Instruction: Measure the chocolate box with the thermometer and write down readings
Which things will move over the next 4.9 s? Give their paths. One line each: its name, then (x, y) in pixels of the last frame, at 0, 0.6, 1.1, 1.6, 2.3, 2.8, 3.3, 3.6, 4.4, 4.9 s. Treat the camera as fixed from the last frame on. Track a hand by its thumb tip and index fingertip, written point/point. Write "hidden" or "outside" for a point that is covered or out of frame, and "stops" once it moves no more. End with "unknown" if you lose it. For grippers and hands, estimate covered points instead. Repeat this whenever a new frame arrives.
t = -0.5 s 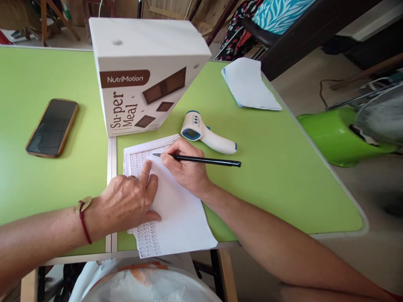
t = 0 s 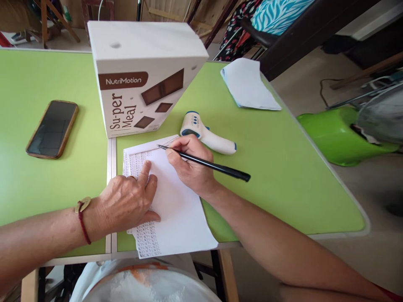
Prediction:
white NutriMotion chocolate box: (143, 83) (143, 83) (135, 85) (134, 91) (143, 117) (151, 126) (154, 127) (156, 126) (157, 106) (125, 84)
white and blue infrared thermometer: (205, 135) (205, 135) (197, 130) (198, 120) (212, 161) (199, 159) (203, 159) (201, 160) (219, 146) (199, 130)
black pen: (205, 163) (170, 170) (165, 171) stops
left hand: (153, 215)/(145, 183) (158, 185)/(145, 170) (122, 129)/(88, 86) (125, 133)/(100, 96) (120, 136)/(117, 122) (130, 144)/(122, 131) (132, 145)/(124, 132) (132, 145)/(125, 133) (132, 143)/(112, 114) (114, 119)/(97, 93)
right hand: (168, 150)/(170, 152) (172, 153)/(159, 152) (199, 140)/(201, 125) (193, 138)/(198, 120) (195, 198)/(184, 183) (179, 192)/(167, 170) (183, 196)/(166, 175) (182, 195)/(164, 177) (197, 187)/(187, 172) (197, 141)/(192, 123)

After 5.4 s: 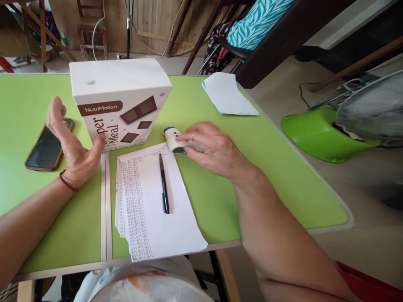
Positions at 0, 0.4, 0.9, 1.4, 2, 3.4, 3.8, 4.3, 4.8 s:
black pen: (164, 184) (156, 184) (213, 159) (182, 167) (176, 168) stops
right hand: (183, 147)/(172, 141) (165, 160)/(160, 166) (164, 160)/(168, 160) (150, 165)/(153, 170) (146, 165)/(150, 171) (148, 165)/(151, 170) (149, 164)/(152, 171) stops

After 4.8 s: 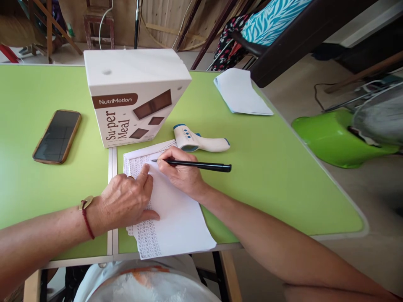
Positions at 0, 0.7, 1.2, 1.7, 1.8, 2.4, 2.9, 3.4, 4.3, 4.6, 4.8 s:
white NutriMotion chocolate box: (134, 99) (134, 99) (134, 102) (130, 115) (138, 123) (151, 133) (152, 131) (153, 131) (127, 96) (130, 98) (130, 98)
white and blue infrared thermometer: (198, 141) (198, 141) (193, 141) (238, 140) (224, 160) (200, 165) (195, 163) (197, 164) (186, 143) (193, 145) (193, 145)
black pen: (192, 164) (188, 179) (195, 218) (195, 218) (195, 218) (195, 218) (195, 218) (195, 218) (195, 218) (195, 218) (179, 186)
left hand: (153, 215)/(143, 181) (160, 208)/(143, 184) (124, 134)/(93, 93) (112, 130)/(102, 119) (121, 136)/(108, 125) (132, 149)/(114, 127) (135, 150)/(115, 129) (136, 150)/(115, 128) (117, 126)/(100, 99) (121, 135)/(88, 110) (156, 194)/(148, 188)
right hand: (160, 160)/(163, 166) (168, 160)/(157, 159) (198, 151)/(191, 132) (196, 171)/(201, 158) (186, 193)/(186, 177) (173, 198)/(166, 182) (172, 195)/(169, 186) (176, 195)/(172, 187) (191, 154)/(183, 141) (171, 166)/(173, 159) (165, 170)/(158, 164)

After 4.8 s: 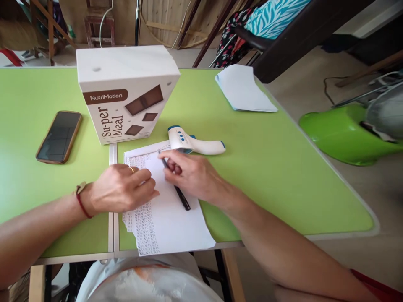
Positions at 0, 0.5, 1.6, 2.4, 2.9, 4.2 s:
black pen: (175, 183) (213, 152) (186, 166) (188, 165) (191, 165) (196, 163)
left hand: (155, 192)/(147, 186) (153, 213)/(145, 186) stops
right hand: (164, 168)/(157, 162) (179, 151)/(163, 153) (157, 160)/(163, 167) (157, 160)/(164, 167) (160, 159)/(165, 166) (162, 159)/(169, 165)

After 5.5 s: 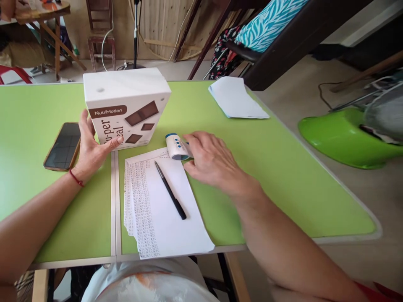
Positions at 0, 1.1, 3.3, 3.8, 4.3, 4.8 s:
white NutriMotion chocolate box: (126, 111) (148, 139) (130, 114) stops
white and blue infrared thermometer: (183, 148) (177, 165) (184, 151) stops
black pen: (171, 190) (171, 190) (171, 190) (179, 173) (202, 170) (189, 173)
left hand: (124, 141)/(96, 107) (134, 155)/(119, 138) (115, 140)/(78, 104) (159, 212)/(146, 194) (152, 218)/(143, 192) (152, 218)/(143, 193)
right hand: (190, 157)/(180, 140) (165, 192)/(165, 184) (187, 158)/(181, 149) (176, 169)/(164, 158) (167, 166)/(162, 167) (158, 169)/(163, 174)

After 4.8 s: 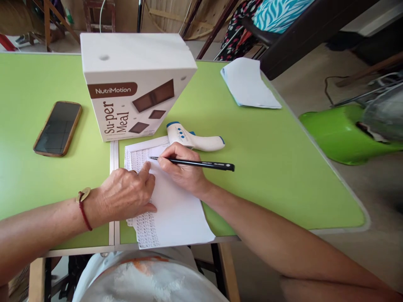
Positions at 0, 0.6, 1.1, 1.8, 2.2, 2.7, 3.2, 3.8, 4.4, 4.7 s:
white NutriMotion chocolate box: (135, 90) (135, 90) (135, 90) (135, 90) (135, 90) (135, 90) (135, 90) (135, 90) (129, 92) (126, 90)
white and blue infrared thermometer: (193, 139) (193, 139) (193, 139) (193, 139) (193, 139) (193, 139) (193, 139) (193, 139) (182, 139) (189, 128)
black pen: (193, 163) (192, 164) (192, 164) (193, 164) (195, 162) (195, 163) (199, 171) (169, 180) stops
left hand: (151, 208)/(143, 183) (151, 207)/(143, 182) (151, 207)/(143, 181) (150, 207)/(142, 182) (150, 207)/(142, 181) (151, 207)/(142, 182) (151, 207)/(142, 182) (154, 200)/(143, 182) (126, 129)/(98, 90) (120, 122)/(98, 101)
right hand: (160, 158)/(166, 163) (159, 159)/(165, 164) (160, 158)/(166, 164) (161, 157)/(167, 163) (163, 157)/(169, 162) (164, 157)/(169, 163) (166, 154)/(166, 157) (175, 160)/(161, 158) (195, 148)/(187, 135) (181, 149)/(189, 130)

